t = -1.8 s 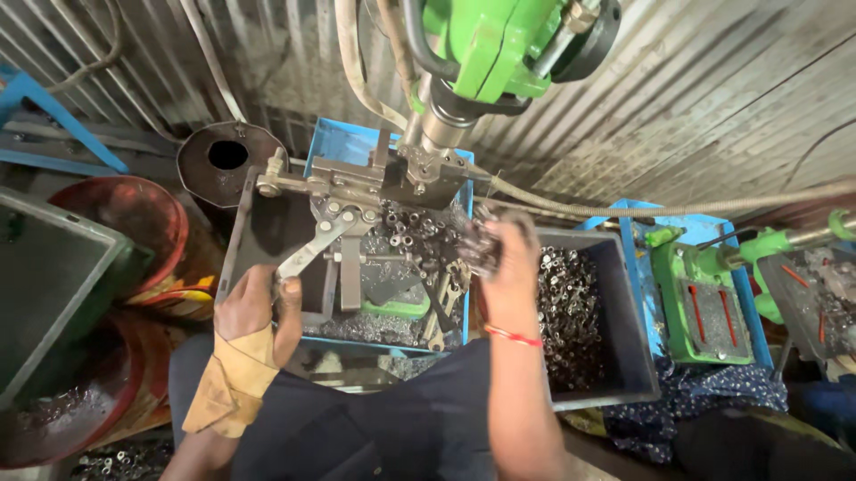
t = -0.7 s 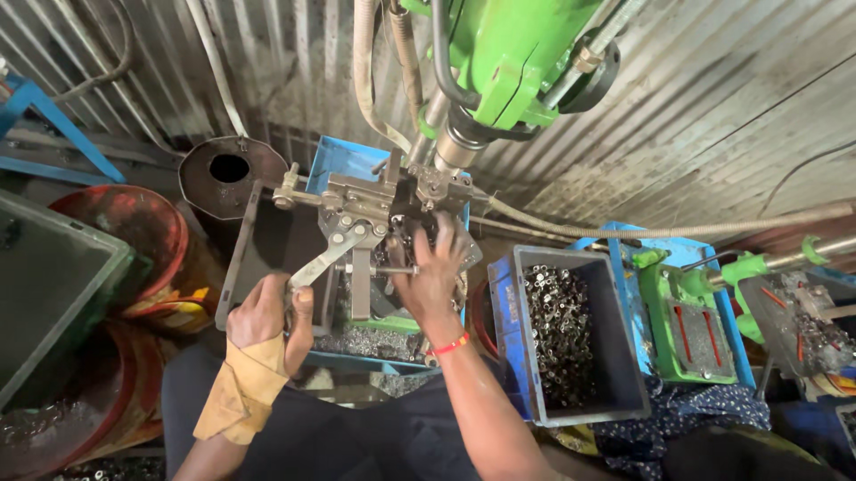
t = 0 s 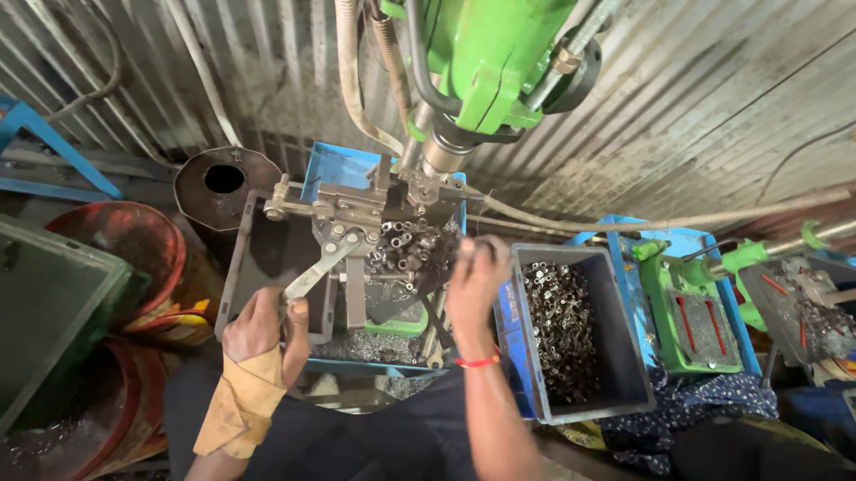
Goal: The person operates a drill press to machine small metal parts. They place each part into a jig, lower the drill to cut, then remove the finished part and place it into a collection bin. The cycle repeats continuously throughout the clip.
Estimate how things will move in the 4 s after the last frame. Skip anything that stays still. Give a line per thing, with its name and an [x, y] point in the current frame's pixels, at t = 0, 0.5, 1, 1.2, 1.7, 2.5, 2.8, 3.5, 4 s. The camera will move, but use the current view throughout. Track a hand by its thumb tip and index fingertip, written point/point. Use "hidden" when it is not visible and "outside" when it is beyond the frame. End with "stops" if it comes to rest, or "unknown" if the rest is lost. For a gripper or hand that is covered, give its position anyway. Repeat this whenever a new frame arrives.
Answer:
flat steel clamp lever: [310, 277] [309, 278] [314, 274] [311, 276] [292, 217] [298, 220] [307, 226] stops
black drill press feed handle: hidden hidden hidden hidden hidden [656, 103] [697, 108] [651, 122] [643, 128]
left hand: [300, 301]/[286, 292] [300, 300]/[286, 294] [301, 301]/[288, 289] [302, 301]/[290, 296] [296, 200]/[287, 192] [300, 197]/[292, 193] stops
right hand: [464, 245]/[468, 245] [451, 252]/[467, 247] [457, 236]/[451, 233] [431, 221]/[425, 217] [557, 136]/[528, 142] [789, 163]/[761, 174] [736, 200]/[749, 194] outside/[765, 212] [853, 235]/[746, 229]

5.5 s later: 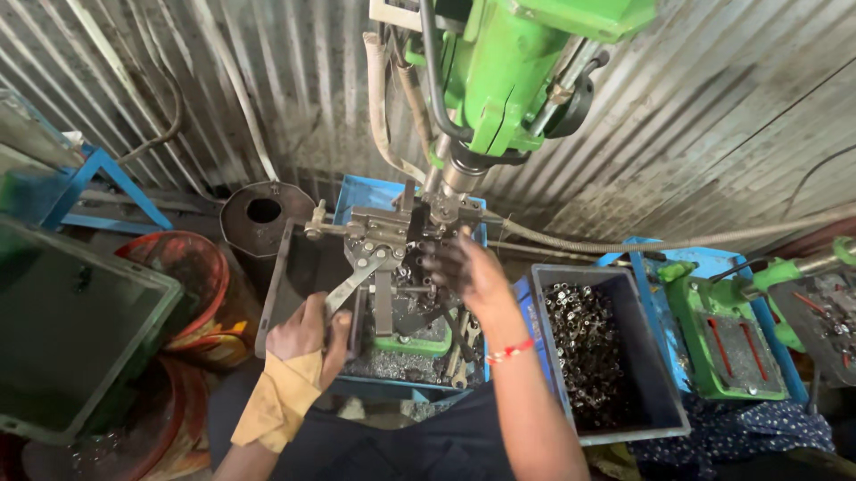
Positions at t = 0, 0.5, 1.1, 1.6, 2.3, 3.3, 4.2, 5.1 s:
flat steel clamp lever: [344, 290] [343, 290] [330, 301] [330, 301] [330, 301] [346, 249] stops
black drill press feed handle: hidden hidden hidden hidden hidden hidden [639, 138] [623, 151]
left hand: [344, 319]/[329, 306] [335, 312]/[329, 302] [318, 373]/[325, 349] [317, 388]/[318, 349] [345, 387]/[354, 358] [348, 215]/[332, 217] stops
right hand: [464, 232]/[452, 239] [398, 355]/[396, 354] [436, 295]/[453, 287] [442, 297]/[458, 288] [445, 273]/[452, 251] outside [789, 203]/[730, 175] [787, 233]/[708, 233]

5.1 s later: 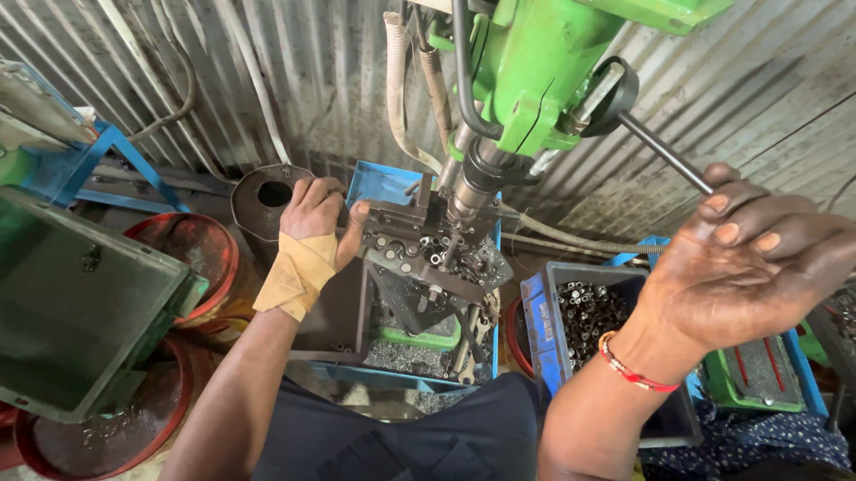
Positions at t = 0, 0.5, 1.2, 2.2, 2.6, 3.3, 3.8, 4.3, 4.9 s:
flat steel clamp lever: [356, 246] [353, 254] [357, 277] [358, 278] [354, 272] [354, 242] stops
black drill press feed handle: [667, 155] hidden hidden hidden hidden [667, 48] [675, 133] [661, 146] [652, 151]
left hand: [363, 205]/[345, 206] [354, 230]/[335, 208] [366, 290]/[344, 285] [366, 286]/[345, 282] [345, 269]/[330, 263] [356, 207]/[339, 208] stops
right hand: outside/[761, 252] [568, 225]/[547, 230] [395, 373]/[397, 377] [465, 260]/[461, 253] [465, 228]/[469, 225] outside outside/[824, 203] outside/[772, 240] outside/[753, 249]

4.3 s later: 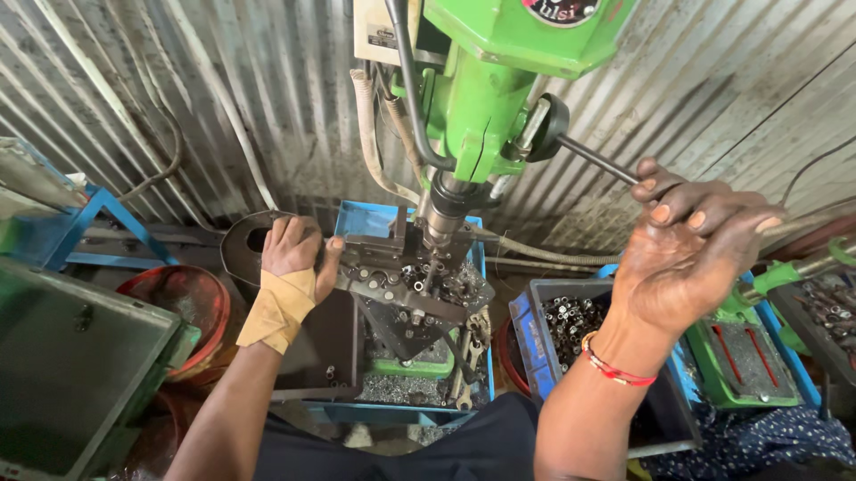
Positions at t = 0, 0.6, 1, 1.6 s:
flat steel clamp lever: [336, 277] [337, 277] [337, 277] [341, 310]
black drill press feed handle: [605, 163] [598, 169] [586, 191] [573, 84]
left hand: [338, 242]/[323, 243] [341, 241]/[324, 243] [338, 241]/[324, 239] [341, 323]/[323, 323]
right hand: [779, 229]/[695, 235] [765, 250]/[682, 245] [725, 274]/[645, 277] [448, 254]/[440, 254]

